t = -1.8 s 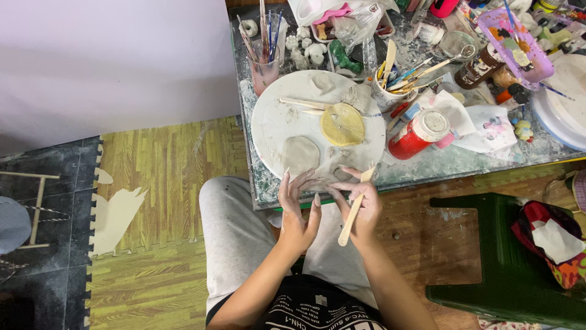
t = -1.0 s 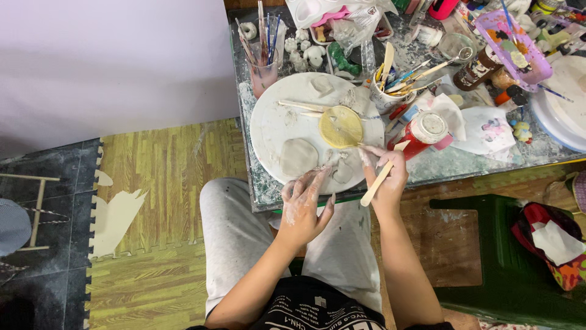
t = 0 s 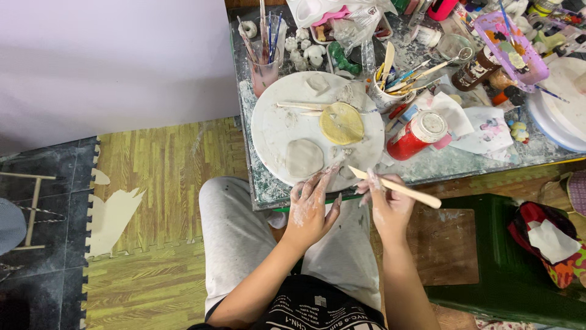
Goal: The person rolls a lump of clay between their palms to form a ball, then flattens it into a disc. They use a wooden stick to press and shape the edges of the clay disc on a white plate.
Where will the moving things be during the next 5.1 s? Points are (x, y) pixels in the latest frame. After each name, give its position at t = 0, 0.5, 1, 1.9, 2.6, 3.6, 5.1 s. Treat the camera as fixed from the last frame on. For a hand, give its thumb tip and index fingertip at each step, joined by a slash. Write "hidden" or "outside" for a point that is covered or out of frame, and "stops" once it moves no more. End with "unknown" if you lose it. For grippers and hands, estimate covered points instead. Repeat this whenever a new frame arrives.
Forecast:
wooden sculpting stick: (396, 187) (379, 194) (375, 191) (389, 209) (410, 191) (389, 199) (359, 200)
left hand: (338, 201)/(328, 170) (344, 202)/(335, 169) (344, 203)/(337, 170) (341, 201)/(334, 178) (336, 154)/(336, 131) (348, 180)/(352, 149) (340, 178)/(342, 143)
right hand: (371, 180)/(372, 174) (361, 179)/(364, 183) (358, 176)/(360, 181) (371, 194)/(369, 200) (394, 182)/(392, 176) (372, 187)/(374, 183) (353, 188)/(357, 188)

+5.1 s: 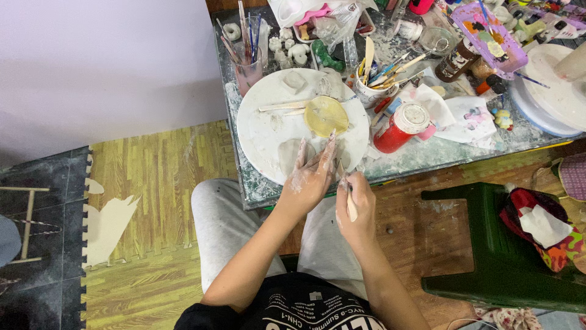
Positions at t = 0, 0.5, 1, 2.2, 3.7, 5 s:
wooden sculpting stick: (349, 194) (345, 207) (392, 198) (361, 193) (395, 185) (374, 196)
left hand: (330, 174)/(329, 139) (330, 172)/(330, 139) (324, 177)/(335, 151) (333, 191)/(329, 145) (322, 191)/(319, 173) (338, 190)/(337, 154)
right hand: (342, 182)/(346, 183) (337, 195)/(339, 195) (388, 185)/(385, 172) (346, 182)/(347, 180) (384, 177)/(379, 177) (354, 185)/(360, 184)

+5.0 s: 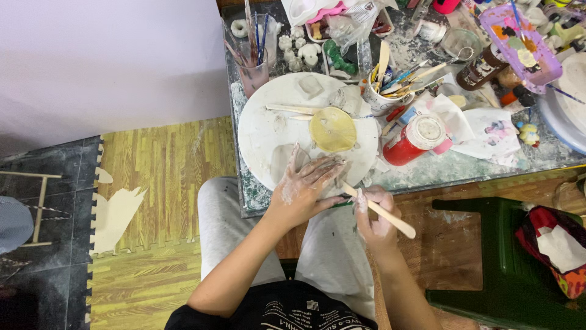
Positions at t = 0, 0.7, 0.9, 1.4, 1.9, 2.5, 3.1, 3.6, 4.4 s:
wooden sculpting stick: (379, 210) (366, 213) (372, 209) (371, 206) (366, 210) (358, 211) (380, 206) (406, 199) (363, 211)
left hand: (341, 201)/(343, 163) (341, 204)/(340, 158) (339, 203)/(337, 158) (338, 205)/(338, 156) (339, 204)/(339, 157) (339, 202)/(339, 156) (337, 201)/(340, 178) (312, 153)/(314, 140) (329, 192)/(339, 171)
right hand: (359, 197)/(365, 196) (350, 198)/(358, 198) (355, 197)/(361, 194) (355, 196)/(358, 193) (353, 198)/(356, 197) (347, 200)/(350, 197) (367, 195)/(363, 200) (393, 187)/(389, 189) (351, 198)/(355, 195)

